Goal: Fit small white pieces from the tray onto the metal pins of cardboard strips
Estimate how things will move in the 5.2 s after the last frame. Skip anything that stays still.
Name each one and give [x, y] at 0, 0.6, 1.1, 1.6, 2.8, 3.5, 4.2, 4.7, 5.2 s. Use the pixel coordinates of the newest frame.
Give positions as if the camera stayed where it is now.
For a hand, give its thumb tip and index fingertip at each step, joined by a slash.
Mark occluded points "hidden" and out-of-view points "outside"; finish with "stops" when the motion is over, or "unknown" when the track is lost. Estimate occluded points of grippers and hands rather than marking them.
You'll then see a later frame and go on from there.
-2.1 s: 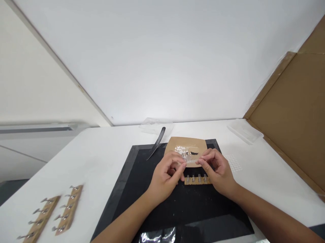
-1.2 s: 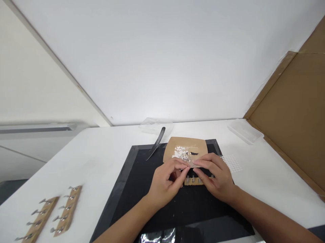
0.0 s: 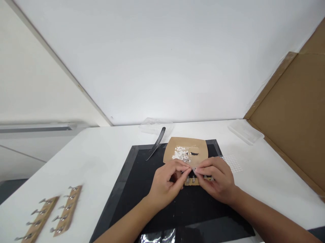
thin clear plastic strip: [193, 169] [195, 170] [196, 169] [196, 164] [196, 160] stops
left hand: [188, 171]/[189, 172] [188, 176]/[192, 176] [188, 176]/[192, 176] [186, 171]/[187, 173] [183, 166]/[183, 166] [183, 164]/[183, 166] stops
right hand: [198, 171]/[198, 174] [201, 172]/[197, 175] [203, 169]/[200, 171] [207, 164]/[205, 164] [209, 160]/[208, 160] [206, 161]/[202, 159] stops

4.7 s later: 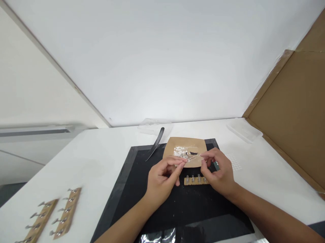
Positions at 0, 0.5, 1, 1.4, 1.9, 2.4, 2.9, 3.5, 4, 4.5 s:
left hand: [182, 164]/[182, 165] [182, 163]/[181, 163] [182, 163]/[184, 163] [181, 161]/[175, 159] [183, 166]/[179, 162] [183, 166]/[185, 164] [184, 167]/[187, 169] [183, 167]/[186, 171] [184, 168]/[186, 173] [184, 169]/[185, 176]
right hand: [205, 161]/[201, 157] [204, 162]/[200, 158] [205, 161]/[201, 159] [204, 162]/[200, 160] [201, 164]/[194, 164] [201, 163]/[192, 160] [201, 163]/[191, 157] [201, 162]/[192, 158] [201, 163]/[193, 161] [200, 163]/[193, 160]

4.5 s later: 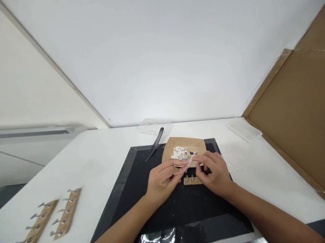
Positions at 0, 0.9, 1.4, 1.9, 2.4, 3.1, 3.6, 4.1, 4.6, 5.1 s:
thin clear plastic strip: [190, 161] [190, 163] [193, 162] [196, 156] [196, 158] [183, 143] hidden hidden hidden hidden
left hand: [184, 169]/[185, 176] [184, 170]/[184, 176] [184, 169]/[186, 173] [182, 167]/[183, 171] [181, 164]/[182, 170] [179, 159]/[180, 159] [170, 153]/[172, 145] [184, 167]/[188, 164] [186, 168]/[189, 166] [186, 169]/[188, 168]
right hand: [200, 163]/[192, 160] [198, 164]/[191, 163] [199, 163]/[190, 155] [200, 163]/[194, 155] [203, 161]/[197, 156] [203, 160]/[199, 155] [203, 160]/[200, 155] [200, 165]/[195, 166] [196, 167]/[194, 170] [194, 167]/[192, 168]

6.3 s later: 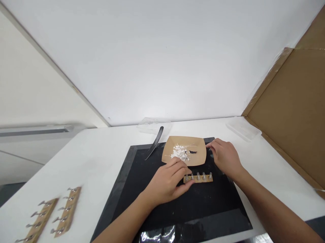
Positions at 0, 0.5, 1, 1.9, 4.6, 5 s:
clear sheet of white adhesive dots: [228, 163] [228, 163] [228, 163] [228, 163] [228, 163] [220, 168]
left hand: [193, 180]/[192, 175] [188, 177]/[188, 174] [182, 181]/[183, 174] [183, 189]/[187, 182] [181, 177]/[188, 182] [181, 179]/[188, 183]
right hand: [213, 147]/[207, 147] [214, 147]/[210, 147] [210, 183]/[211, 171] unknown

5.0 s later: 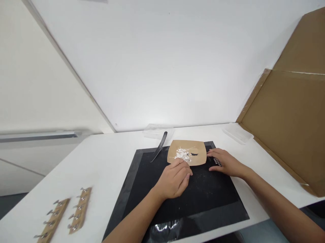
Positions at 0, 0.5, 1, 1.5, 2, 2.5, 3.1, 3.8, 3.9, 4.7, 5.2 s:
clear sheet of white adhesive dots: [219, 162] [224, 155] [228, 156] [234, 161] [237, 166] [237, 167] [239, 167] [240, 168] [240, 167] [239, 165] [239, 163]
left hand: [187, 174]/[193, 177] [183, 171]/[190, 172] [184, 171]/[188, 169] [184, 174]/[188, 170] [185, 179]/[188, 171] [186, 181]/[190, 173] [188, 184]/[190, 173] [190, 193]/[192, 177] stops
right hand: [211, 170]/[207, 157] [219, 162]/[216, 149] [222, 167]/[222, 149] [226, 165]/[226, 158] [227, 161]/[230, 162] [227, 162]/[230, 164] [230, 164]/[231, 167] [235, 164]/[235, 167] [234, 164]/[235, 166] [228, 162]/[231, 160] [229, 160]/[229, 158]

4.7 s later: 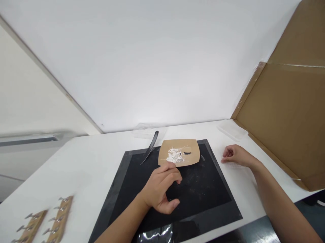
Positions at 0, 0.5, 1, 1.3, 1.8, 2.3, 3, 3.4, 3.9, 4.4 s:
clear sheet of white adhesive dots: [232, 163] [232, 162] [233, 161] [234, 161] [243, 187] [271, 195] [231, 131] stops
right hand: [221, 161]/[225, 158] [222, 159]/[223, 157] [223, 154]/[224, 152] [225, 152]/[225, 149] [248, 230]/[242, 187] [284, 206]/[270, 191] [239, 133]/[234, 128] [230, 143]/[226, 138] [234, 155]/[233, 153] [241, 160]/[246, 150]

